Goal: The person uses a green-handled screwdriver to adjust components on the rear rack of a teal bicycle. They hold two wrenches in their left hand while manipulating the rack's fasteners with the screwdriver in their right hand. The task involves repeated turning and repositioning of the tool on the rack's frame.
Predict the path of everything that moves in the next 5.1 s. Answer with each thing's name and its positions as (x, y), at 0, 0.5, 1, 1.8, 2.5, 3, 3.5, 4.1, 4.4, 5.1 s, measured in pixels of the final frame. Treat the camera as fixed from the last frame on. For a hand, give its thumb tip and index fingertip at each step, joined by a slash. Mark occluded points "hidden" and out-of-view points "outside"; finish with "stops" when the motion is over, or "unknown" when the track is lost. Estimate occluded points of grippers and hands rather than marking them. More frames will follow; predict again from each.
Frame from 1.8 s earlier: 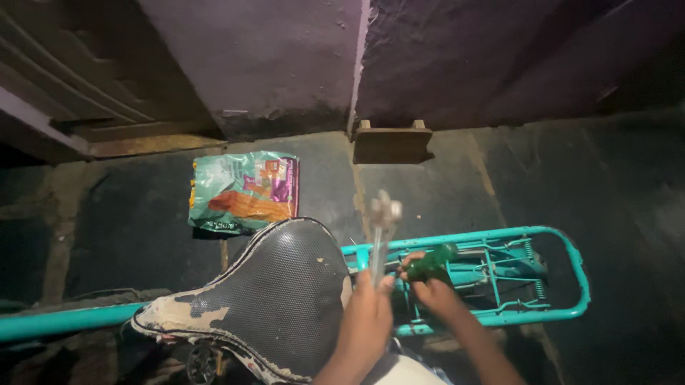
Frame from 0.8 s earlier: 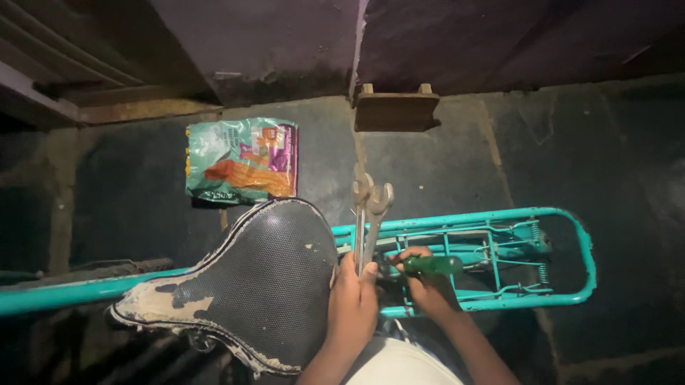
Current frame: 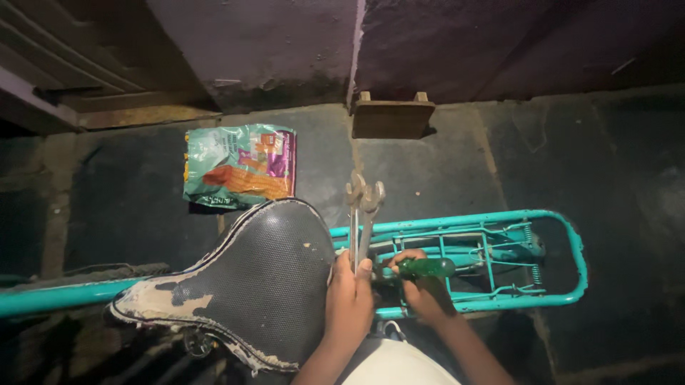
green-handled screwdriver: (410, 268) (402, 287) (416, 261) (409, 276) (416, 260) (418, 258) (417, 259) (415, 263) (403, 264) (416, 246)
right hand: (398, 270)/(396, 264) (382, 298)/(384, 282) (404, 267)/(401, 256) (400, 271)/(395, 262) (400, 266)/(399, 256) (403, 263)/(403, 253) (403, 262)/(403, 254) (401, 266)/(400, 257) (397, 272)/(389, 262) (402, 261)/(398, 250)

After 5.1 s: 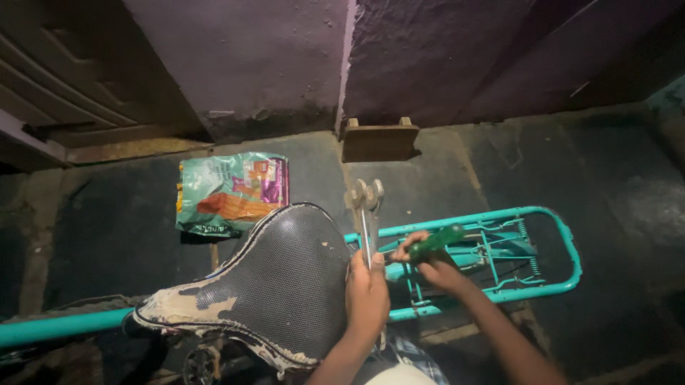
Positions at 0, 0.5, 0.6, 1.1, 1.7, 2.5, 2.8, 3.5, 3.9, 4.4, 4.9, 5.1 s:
green-handled screwdriver: (422, 247) (422, 259) (421, 258) (419, 265) (394, 266) (391, 281) (396, 267) (393, 246) (384, 261) (387, 260) (390, 261) (395, 266)
pair of steel wrenches: (369, 244) (372, 246) (372, 246) (371, 245) (367, 242) (366, 244) (367, 246) (373, 247) (367, 251) (366, 255) stops
left hand: (377, 256)/(373, 251) (379, 256)/(373, 250) (380, 257)/(374, 252) (380, 254)/(373, 249) (374, 255)/(375, 251) (374, 256)/(376, 255) (375, 257)/(378, 257) (404, 271)/(376, 246) (382, 273)/(354, 246) (380, 275)/(352, 250) (387, 271)/(353, 252) (389, 274)/(359, 253)
right hand: (410, 263)/(405, 252) (421, 279)/(408, 257) (419, 277)/(407, 257) (409, 285)/(398, 269) (408, 278)/(385, 265) (398, 290)/(383, 269) (400, 281)/(385, 265) (397, 273)/(380, 264) (398, 276)/(386, 277) (398, 269)/(380, 253) (398, 271)/(387, 249) (396, 278)/(390, 249)

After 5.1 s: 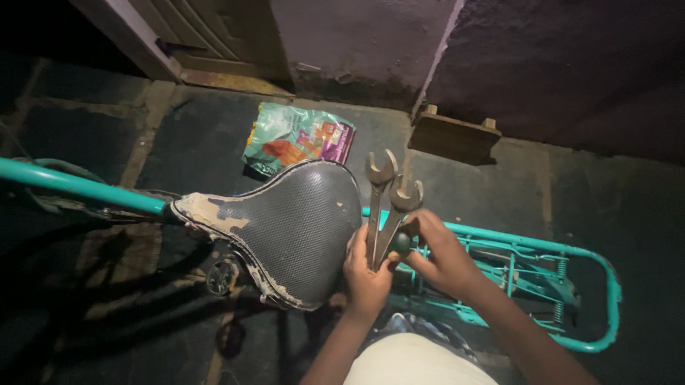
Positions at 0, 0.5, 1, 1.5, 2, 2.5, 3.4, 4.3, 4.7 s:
green-handled screwdriver: (400, 244) (403, 238) (401, 241) (408, 235) (418, 237) (394, 227) (393, 213) (521, 232) (557, 279)
pair of steel wrenches: (381, 231) (382, 230) (384, 227) (375, 223) (384, 219) (364, 216) (369, 219) stops
left hand: (395, 252)/(371, 222) (393, 251)/(367, 219) (396, 253)/(375, 219) (391, 248)/(368, 216) (397, 248)/(377, 216) (382, 234)/(377, 210) (384, 234)/(383, 215) (384, 239)/(381, 221) (388, 239)/(385, 216)
right hand: (397, 256)/(402, 226) (404, 252)/(405, 227) (404, 253)/(400, 227) (410, 243)/(408, 222) (414, 243)/(416, 227) (388, 234)/(402, 219) (402, 226)/(382, 210) (521, 259)/(547, 250) (557, 280)/(575, 266)

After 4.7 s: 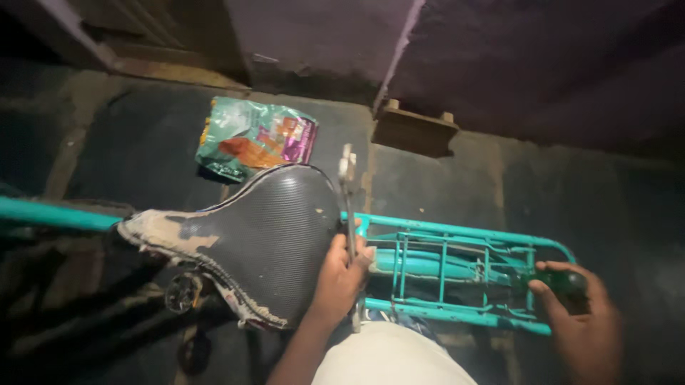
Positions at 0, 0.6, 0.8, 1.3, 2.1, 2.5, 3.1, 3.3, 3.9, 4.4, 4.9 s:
green-handled screwdriver: (533, 280) (521, 291) (517, 276) (524, 277) (532, 310) (474, 275) (457, 264) (428, 262) (425, 244) (415, 224) (428, 213)
pair of steel wrenches: (351, 233) (354, 232) (355, 234) (360, 238) (361, 265) (342, 247) (338, 239) (339, 238) (336, 245) stops
left hand: (370, 252)/(364, 226) (371, 259)/(365, 230) (371, 260)/(366, 231) (371, 264)/(370, 239) (363, 295)/(367, 286) (337, 245)/(355, 246) (337, 243)/(353, 242) (337, 243)/(355, 241) (338, 245)/(353, 238) (340, 245)/(355, 235) (343, 248)/(354, 235)
right hand: (533, 281)/(548, 266) (513, 297)/(527, 275) (506, 278)/(521, 257) (515, 275)/(533, 260) (569, 326)/(569, 309) (473, 284)/(474, 262) (458, 274)/(456, 258) (427, 270)/(428, 253) (424, 255)/(424, 218) (403, 237)/(403, 223) (425, 222)/(425, 199)

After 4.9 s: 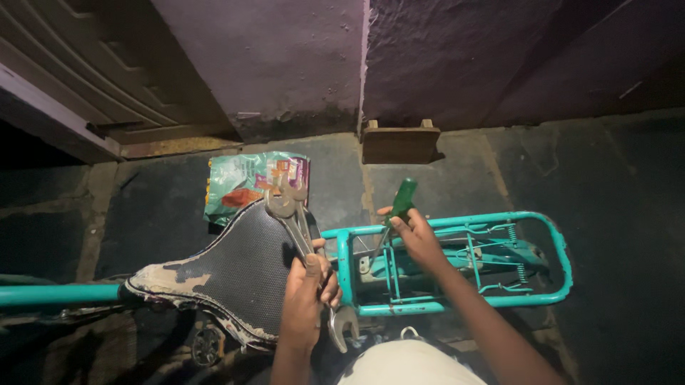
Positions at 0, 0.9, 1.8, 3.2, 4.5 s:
green-handled screwdriver: (396, 212) (387, 217) (385, 217) (387, 217) (364, 233)
right hand: (394, 220)/(392, 199) (382, 225)/(382, 209) (379, 228)/(376, 218) (384, 225)/(381, 210) (365, 244)/(357, 234)

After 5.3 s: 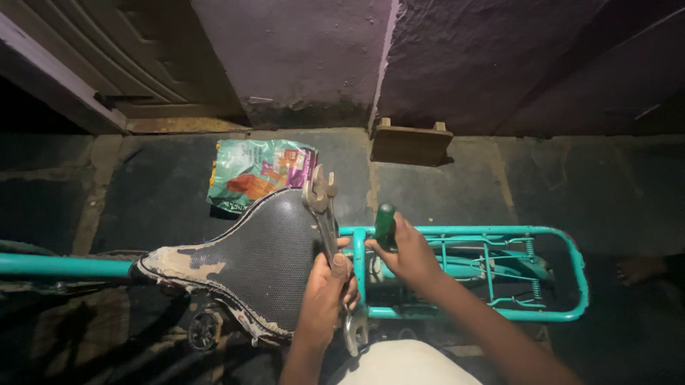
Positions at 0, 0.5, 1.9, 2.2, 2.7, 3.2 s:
green-handled screwdriver: (383, 233) (396, 238) (395, 235) (395, 231) (380, 236) (375, 243)
right hand: (367, 244)/(387, 221) (378, 245)/(396, 237) (385, 247)/(395, 210) (385, 244)/(395, 212) (391, 254)/(379, 217) (384, 262)/(371, 244)

